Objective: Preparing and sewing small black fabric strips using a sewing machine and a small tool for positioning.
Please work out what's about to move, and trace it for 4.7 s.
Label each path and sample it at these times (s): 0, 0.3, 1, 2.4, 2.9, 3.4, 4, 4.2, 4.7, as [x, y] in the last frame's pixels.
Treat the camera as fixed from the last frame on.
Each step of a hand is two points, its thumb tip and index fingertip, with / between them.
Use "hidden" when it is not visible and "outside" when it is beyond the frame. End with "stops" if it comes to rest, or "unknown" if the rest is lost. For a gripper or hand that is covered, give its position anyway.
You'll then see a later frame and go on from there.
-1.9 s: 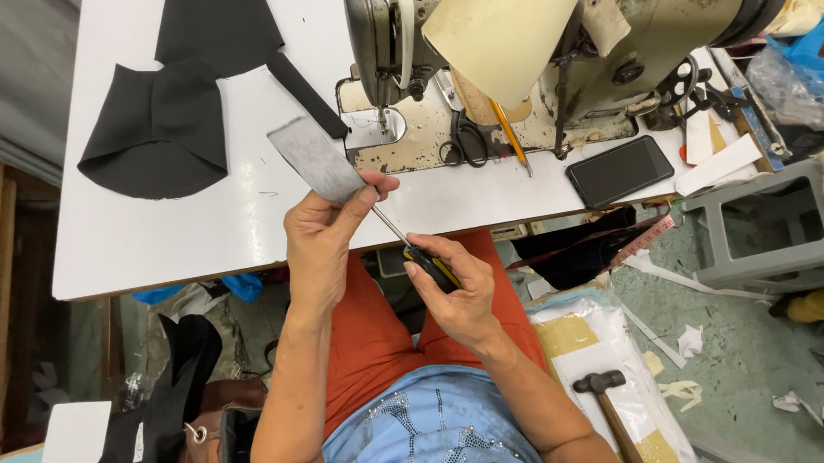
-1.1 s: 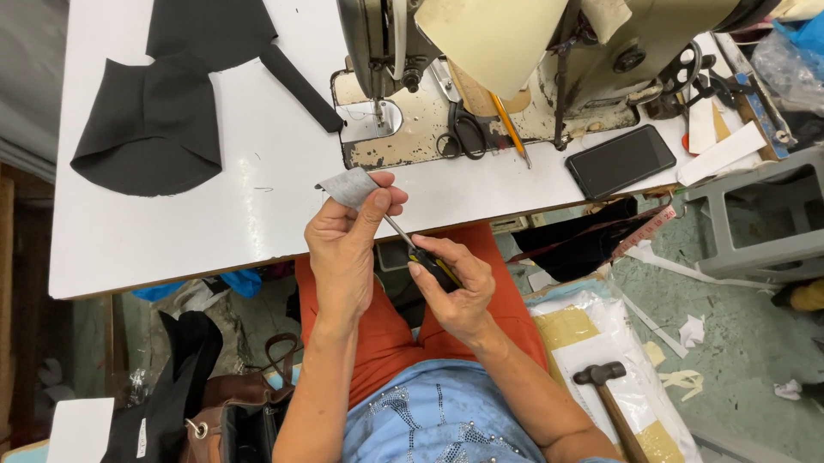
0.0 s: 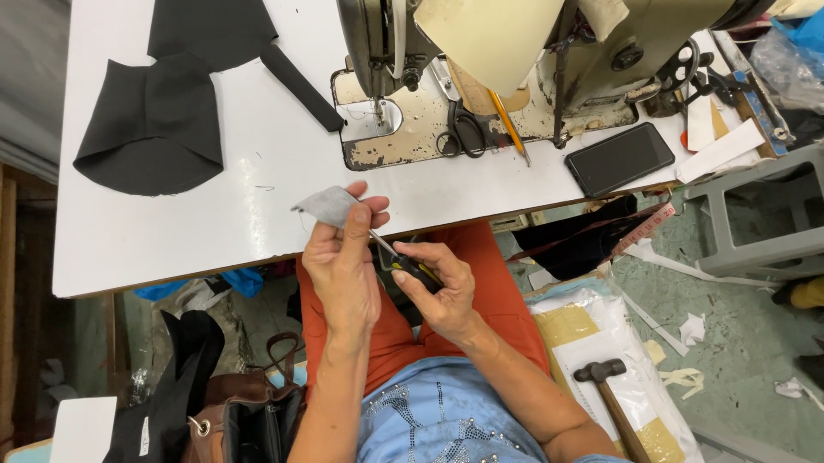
black fabric strip with grey interfacing: [330, 206] [334, 186] [378, 180] [376, 181] [374, 154] [381, 168] [373, 156] [383, 140] [385, 145]
black and yellow screwdriver: [406, 264] [399, 252] [441, 265] [454, 274] [449, 269] [448, 272] [454, 279] [464, 273] [465, 272]
left hand: [363, 204]/[358, 185] [376, 197]/[368, 186] [401, 208]/[399, 180] [410, 205]/[410, 196] [339, 198]/[347, 185] [412, 193]/[430, 179] [428, 219]/[450, 223] [432, 212]/[454, 205] [435, 206]/[446, 181]
right hand: [400, 273]/[402, 247] [394, 260]/[405, 204] [426, 234]/[420, 181] [441, 241]/[428, 197] [435, 250]/[411, 212] [439, 246]/[409, 221] [443, 242]/[433, 263] [450, 241]/[442, 264] [454, 241]/[443, 259]

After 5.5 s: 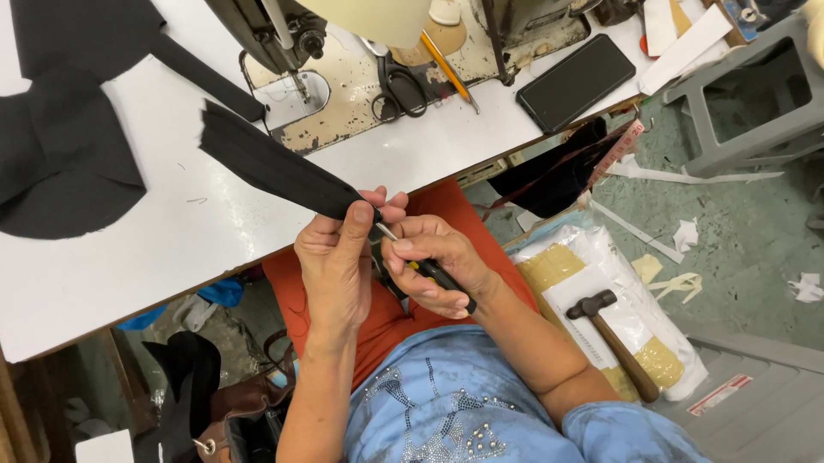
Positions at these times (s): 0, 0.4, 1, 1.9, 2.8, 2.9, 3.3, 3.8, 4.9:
black fabric strip with grey interfacing: [281, 167] [199, 168] [255, 182] [214, 166] [278, 140] [236, 139] [276, 154] [300, 152] [297, 165]
black and yellow screwdriver: [422, 266] [367, 252] [376, 247] [378, 257] [395, 257] [396, 263] [384, 248] [375, 237] [390, 247]
left hand: [366, 202]/[379, 193] [299, 194]/[314, 186] [287, 188]/[321, 209] [291, 196]/[337, 198] [326, 215]/[304, 186] [330, 213]/[275, 176] [330, 198]/[305, 177] [348, 190]/[335, 184] [343, 208]/[388, 225]
right hand: [396, 242]/[397, 262] [376, 257]/[334, 234] [368, 260]/[348, 220] [374, 271]/[352, 229] [385, 262]/[363, 226] [376, 261]/[359, 225] [370, 245]/[359, 213] [373, 245]/[367, 215] [378, 244]/[376, 215]

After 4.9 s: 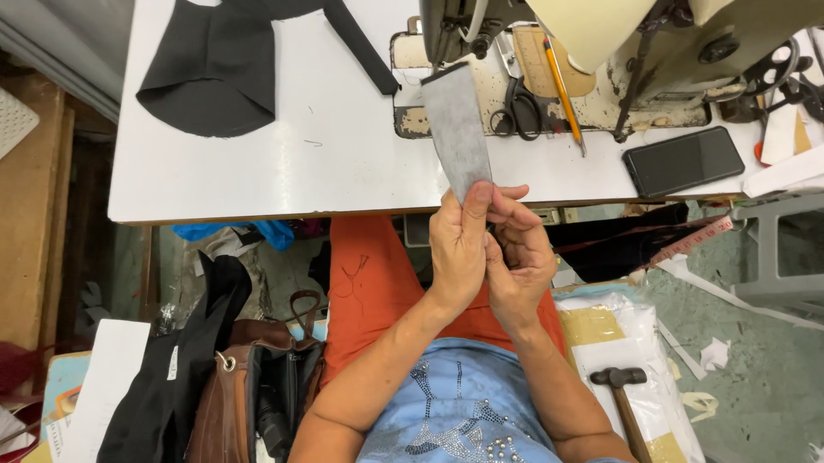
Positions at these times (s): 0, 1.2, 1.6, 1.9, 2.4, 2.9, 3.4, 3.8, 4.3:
black fabric strip with grey interfacing: [457, 131] [441, 156] [438, 149] [463, 142] [469, 191] [489, 190] [502, 205] [495, 191] [498, 199]
black and yellow screwdriver: [492, 234] [479, 232] [475, 234] [503, 235] [534, 258] [542, 249] [530, 256] [507, 261] [506, 264]
left hand: [481, 181]/[509, 211] [476, 189]/[503, 221] [492, 203]/[505, 148] [512, 155]/[538, 202] [517, 206]/[532, 246] [494, 158]/[519, 177] [532, 203]/[543, 245] [518, 169]/[541, 159] [530, 186]/[551, 205]
right hand: [482, 228]/[490, 202] [480, 242]/[512, 205] [475, 240]/[485, 214] [496, 242]/[509, 210] [491, 255]/[532, 218] [497, 246]/[506, 211] [511, 261]/[545, 217] [510, 242]/[527, 202] [509, 246]/[528, 217]

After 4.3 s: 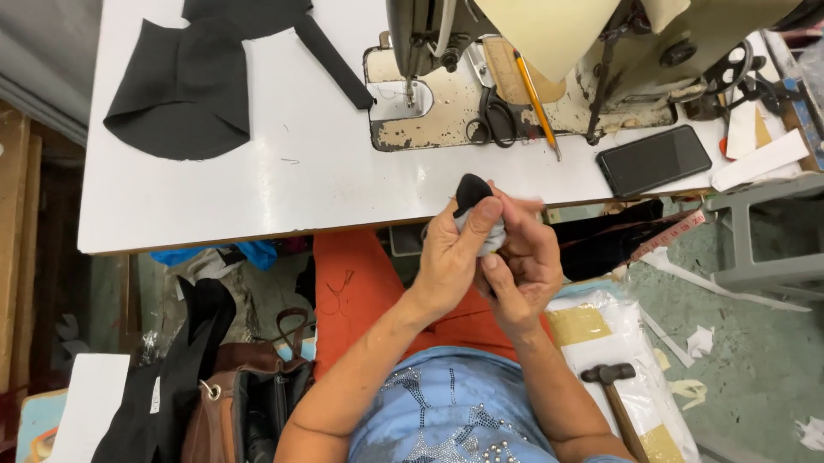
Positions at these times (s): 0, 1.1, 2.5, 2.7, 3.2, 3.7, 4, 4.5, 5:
black fabric strip with grey interfacing: [476, 210] [382, 188] [378, 198] [348, 187] [354, 179] [392, 204] [429, 233] [445, 243] [449, 257]
black and yellow screwdriver: [489, 273] [582, 121] hidden hidden [562, 147] stops
thin metal tweezers: hidden hidden [543, 84] [539, 90] [473, 207] [464, 227] [480, 248] [488, 263] [495, 268]
left hand: [507, 196]/[529, 214] [362, 191]/[348, 179] [369, 225]/[371, 224] [330, 204]/[323, 205] [317, 182]/[306, 169] [359, 198]/[355, 180] [415, 233]/[403, 209] [426, 241]/[411, 224] [437, 248]/[424, 230]
right hand: [493, 253]/[509, 224] [582, 131]/[585, 116] [559, 105]/[558, 109] [570, 133]/[572, 129] [513, 230]/[514, 223] [500, 240]/[500, 234] [483, 249]/[483, 244] [491, 269]/[491, 266] [493, 268]/[498, 265]

